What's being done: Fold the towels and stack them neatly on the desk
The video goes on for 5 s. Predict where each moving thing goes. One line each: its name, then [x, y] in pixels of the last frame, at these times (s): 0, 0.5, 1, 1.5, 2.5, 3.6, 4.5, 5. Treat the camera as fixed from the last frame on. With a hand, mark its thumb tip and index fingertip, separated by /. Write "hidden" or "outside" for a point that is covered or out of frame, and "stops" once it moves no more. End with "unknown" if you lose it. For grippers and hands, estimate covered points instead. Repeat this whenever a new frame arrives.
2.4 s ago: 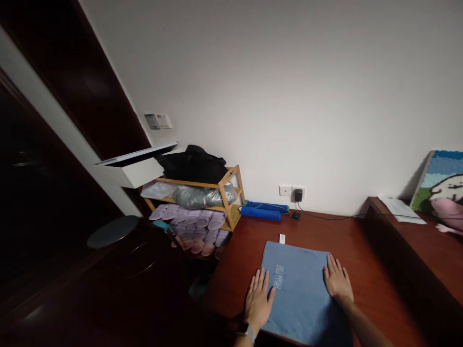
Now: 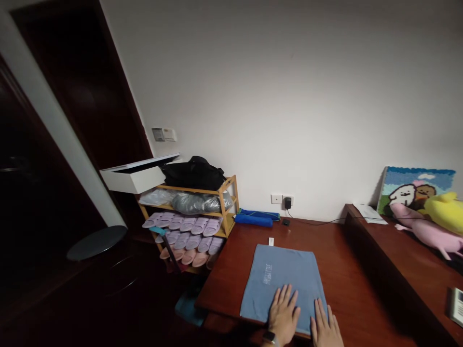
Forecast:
gray-blue towel with white lettering: [284, 283] [284, 283] [284, 283] [284, 283] [284, 283] [284, 283] [300, 289] [316, 287]
left hand: [295, 308]/[296, 289] [253, 302]/[252, 284] [265, 292]/[264, 277] [272, 280]/[268, 267] [289, 261]/[290, 250] [235, 271]/[233, 260] stops
right hand: [308, 319]/[310, 301] [312, 316]/[312, 299] [311, 291]/[314, 278] [312, 291]/[315, 278] [306, 264]/[308, 255] [307, 265]/[309, 255] [314, 308]/[314, 292] [320, 303]/[321, 287]

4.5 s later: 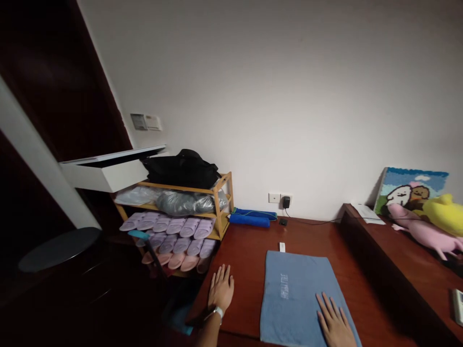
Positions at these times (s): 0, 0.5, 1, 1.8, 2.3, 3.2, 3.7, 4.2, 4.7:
gray-blue towel with white lettering: [302, 294] [319, 291] [318, 278] [330, 291] [326, 255] [328, 241] stops
bright blue towel with white tag: [250, 221] [250, 221] [250, 221] [250, 221] [250, 221] [250, 221] [247, 225] [263, 254] [297, 313]
left hand: [230, 277]/[229, 265] [230, 277]/[228, 265] [230, 276]/[228, 264] [230, 277]/[228, 265] [229, 278]/[228, 266] [229, 280]/[229, 267] [228, 284]/[228, 269] [232, 280]/[236, 269] [300, 344]/[296, 332]
right hand: [318, 316]/[317, 297] [324, 309]/[324, 291] [305, 302]/[305, 285] [318, 319]/[317, 299] [318, 273]/[317, 262] [288, 236]/[286, 231] [264, 237]/[262, 232] unknown

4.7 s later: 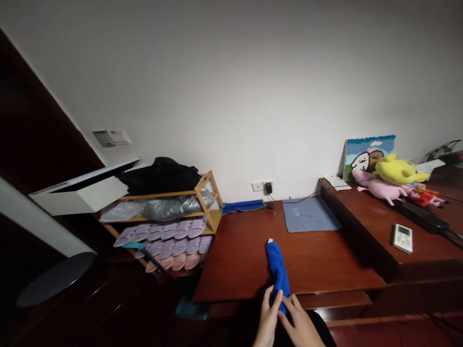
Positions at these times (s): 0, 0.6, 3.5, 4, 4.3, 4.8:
bright blue towel with white tag: [279, 272] [281, 280] [272, 306] [269, 272] [271, 296] [296, 333]
left hand: [280, 291]/[280, 286] [270, 285]/[271, 283] [168, 269]/[162, 271] [150, 266]/[144, 270] [154, 267]/[157, 263] [306, 311]/[290, 287]
right hand: [280, 310]/[277, 295] [285, 306]/[289, 295] [390, 264]/[385, 257] [401, 259]/[394, 249] [392, 257]/[386, 247] [301, 287]/[292, 273]

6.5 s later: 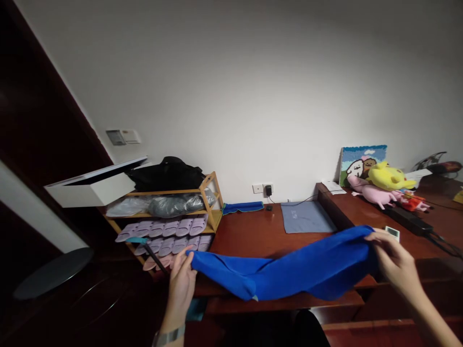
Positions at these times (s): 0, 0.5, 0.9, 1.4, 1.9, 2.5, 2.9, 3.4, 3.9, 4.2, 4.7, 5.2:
bright blue towel with white tag: [282, 276] [297, 278] [308, 299] [277, 255] [278, 267] stops
left hand: [195, 252]/[194, 246] [190, 261]/[186, 260] [189, 280]/[182, 284] [226, 237]/[227, 235] [230, 267]/[229, 256] [226, 261]/[226, 254] [233, 246]/[231, 238] stops
right hand: [371, 241]/[367, 240] [429, 252]/[421, 232] unknown

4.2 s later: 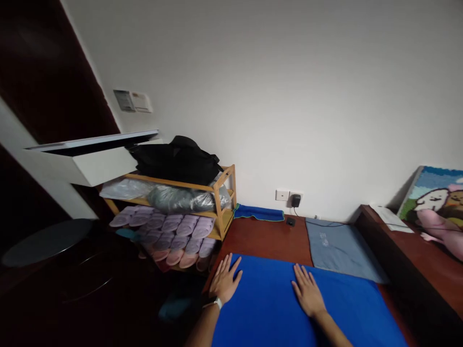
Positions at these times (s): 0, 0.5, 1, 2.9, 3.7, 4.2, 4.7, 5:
bright blue towel with white tag: [295, 307] [295, 307] [295, 307] [282, 323] [254, 308] [251, 325] outside outside
left hand: [240, 273]/[239, 258] [240, 271]/[240, 257] [239, 269]/[239, 256] outside outside outside outside outside
right hand: [292, 284]/[293, 268] [368, 301]/[369, 286] [373, 295]/[371, 281] [269, 246]/[270, 249] unknown

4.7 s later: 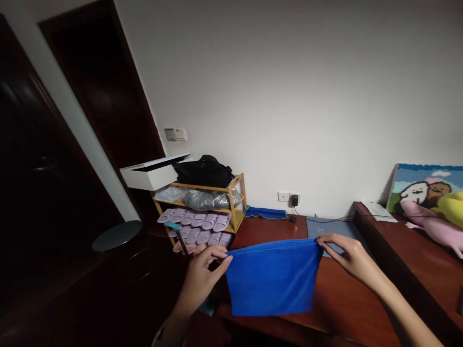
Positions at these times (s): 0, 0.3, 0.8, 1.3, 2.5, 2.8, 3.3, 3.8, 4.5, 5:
bright blue towel with white tag: [273, 279] [289, 302] [318, 305] [299, 279] [280, 275] stops
left hand: [230, 259]/[224, 262] [244, 252]/[236, 254] [253, 289]/[242, 291] [253, 251]/[251, 252] [241, 294]/[245, 292] [271, 289]/[276, 280] [257, 293]/[256, 277] [297, 275]/[299, 265] [255, 269]/[254, 257] [300, 262]/[301, 253]
right hand: [323, 246]/[317, 245] [347, 269]/[341, 268] [415, 316]/[400, 308] [302, 219]/[295, 219] [307, 320]/[312, 302] [306, 291]/[310, 278] [303, 286]/[308, 274] [303, 273]/[308, 263] [300, 261]/[304, 252] [302, 264]/[305, 255]

